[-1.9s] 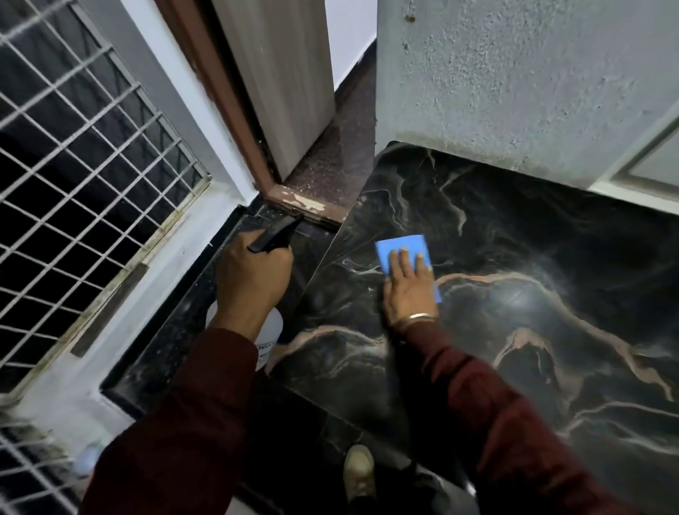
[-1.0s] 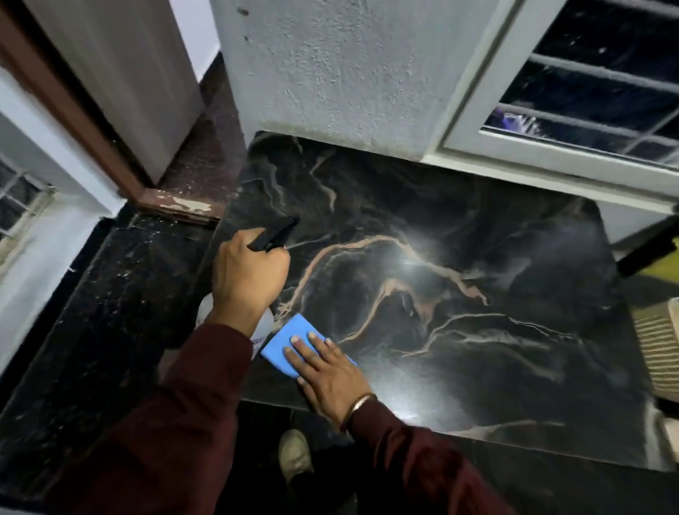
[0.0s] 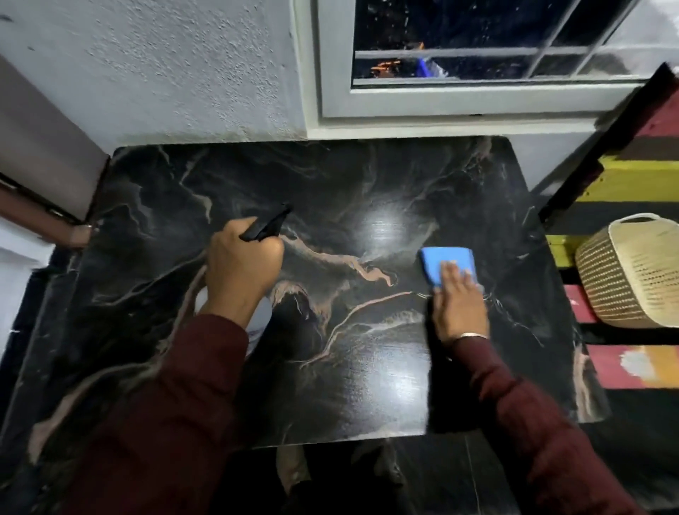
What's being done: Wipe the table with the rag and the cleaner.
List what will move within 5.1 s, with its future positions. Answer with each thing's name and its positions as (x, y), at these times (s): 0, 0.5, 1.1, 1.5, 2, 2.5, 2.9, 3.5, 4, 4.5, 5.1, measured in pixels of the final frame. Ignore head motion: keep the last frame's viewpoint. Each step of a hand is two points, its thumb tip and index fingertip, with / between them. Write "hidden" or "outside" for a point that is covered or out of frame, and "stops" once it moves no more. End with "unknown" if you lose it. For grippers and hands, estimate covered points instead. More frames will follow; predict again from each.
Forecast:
blue rag: (448, 265) (284, 399) (351, 373) (497, 277) (534, 247) (497, 359) (521, 371) (368, 384) (406, 361) (558, 378) outside
spray bottle with black trigger: (240, 297) (210, 340) (307, 353) (390, 302) (463, 258) (449, 307) (416, 328) (319, 390) (256, 432) (408, 423) outside
left hand: (269, 241)/(262, 255) (249, 266)/(241, 281) (353, 291)/(346, 311) (433, 249)/(431, 262) (504, 207)/(491, 217) (502, 255)/(491, 269) (487, 263)/(469, 276) (392, 289)/(372, 310) (323, 305)/(334, 301) (487, 300)/(520, 288) outside
right hand: (439, 292)/(446, 274) (297, 438)/(281, 406) (351, 416)/(349, 379) (479, 296)/(485, 278) (522, 268)/(526, 251) (479, 390)/(487, 361) (516, 405)/(508, 375) (365, 410)/(361, 390) (445, 342)/(411, 334) (588, 406)/(550, 331) outside

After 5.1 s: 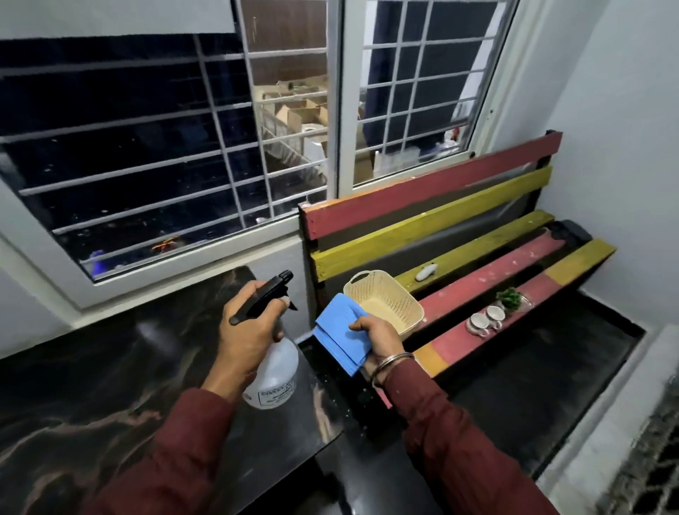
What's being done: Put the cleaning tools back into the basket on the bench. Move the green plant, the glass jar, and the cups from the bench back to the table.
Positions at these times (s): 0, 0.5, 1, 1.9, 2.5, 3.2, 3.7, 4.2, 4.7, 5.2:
blue rag: (343, 332) (402, 307) (414, 298) (398, 311) (391, 318) (387, 326) stops
spray bottle with black trigger: (269, 361) (352, 285) (375, 270) (369, 297) stops
left hand: (282, 300)/(281, 300) (356, 229)/(347, 229) (390, 234)/(382, 237) (376, 276)/(371, 273) (380, 277)/(371, 277) (366, 265)/(365, 255) (398, 263)/(395, 240) (493, 273)/(484, 257) (522, 302)/(504, 278) (518, 308)/(508, 288)
right hand: (347, 328)/(346, 324) (405, 298)/(411, 298) (423, 289)/(425, 290) (404, 299)/(404, 301) (388, 317)/(390, 318) (396, 297)/(398, 279) (439, 285)/(454, 258) (526, 291)/(541, 272) (531, 306)/(546, 288) (515, 304)/(529, 289)

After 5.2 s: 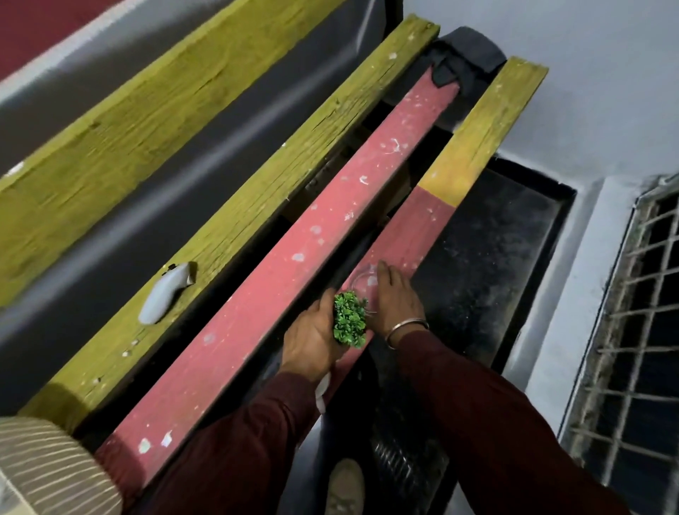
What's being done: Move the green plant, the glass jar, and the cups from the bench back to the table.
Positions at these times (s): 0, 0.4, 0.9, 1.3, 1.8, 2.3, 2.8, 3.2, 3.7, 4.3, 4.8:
small green potted plant: (348, 319) (312, 290) outside hidden hidden hidden hidden hidden hidden hidden hidden
clear glass jar: (367, 289) (364, 281) (130, 356) hidden hidden hidden hidden hidden outside outside outside
left hand: (357, 340)/(335, 288) (337, 320)/(300, 270) outside unknown
right hand: (359, 311)/(384, 261) (348, 308)/(390, 253) (89, 440)/(177, 277) unknown

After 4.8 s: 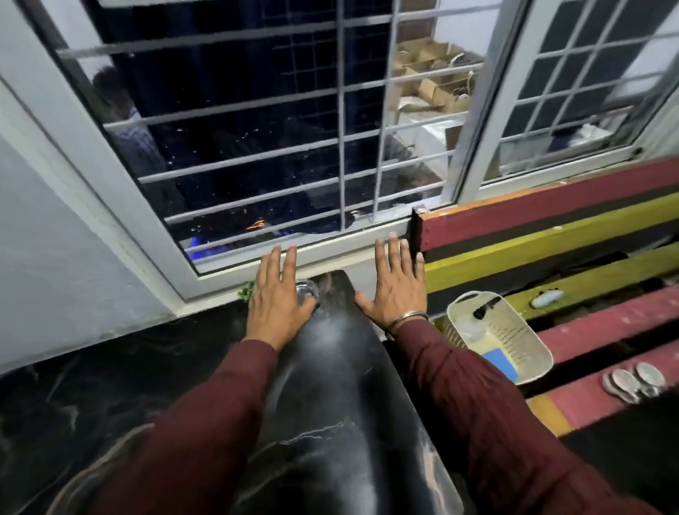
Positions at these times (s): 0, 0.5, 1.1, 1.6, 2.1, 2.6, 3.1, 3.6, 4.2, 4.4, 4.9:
small white cup: (622, 384) (622, 384) (622, 384) (622, 384) (625, 384) (635, 335) (563, 293) (387, 335) (175, 382) (102, 396) (65, 379)
small white cup: (648, 378) (648, 378) (648, 378) (648, 378) (643, 374) (662, 331) (605, 286) (439, 309) (244, 332) (188, 352) (135, 353)
left hand: (310, 295)/(289, 246) (536, 313)/(524, 259) (676, 346)/(663, 307) (640, 386)/(641, 351) (630, 394)/(624, 368) (651, 350)/(631, 323) (579, 316)/(557, 276) (409, 367)/(380, 312) (207, 409)/(168, 370) (130, 423)/(98, 385) (73, 407)/(67, 366)
right hand: (358, 292)/(385, 239) (588, 323)/(632, 271) outside (672, 382)/outside (651, 379)/(643, 361) (662, 344)/(664, 320) (600, 305)/(600, 272) (435, 333)/(435, 287) (237, 357)/(245, 315) (174, 374)/(193, 335) (115, 367)/(147, 335)

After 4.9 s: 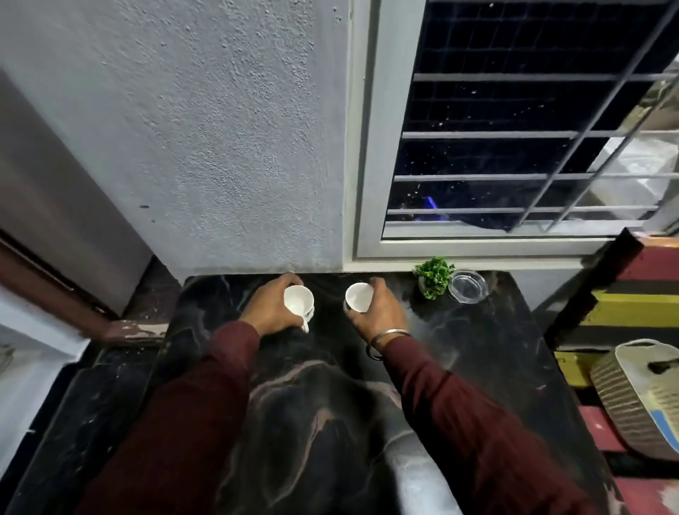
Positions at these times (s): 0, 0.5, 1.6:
small white cup: (298, 302) (292, 285) (292, 286)
small white cup: (359, 298) (334, 287) (327, 281)
left hand: (305, 329)/(302, 291) (295, 307)/(296, 277) (296, 301)/(290, 278)
right hand: (345, 305)/(368, 285) (323, 291)/(343, 280) (315, 286)/(335, 276)

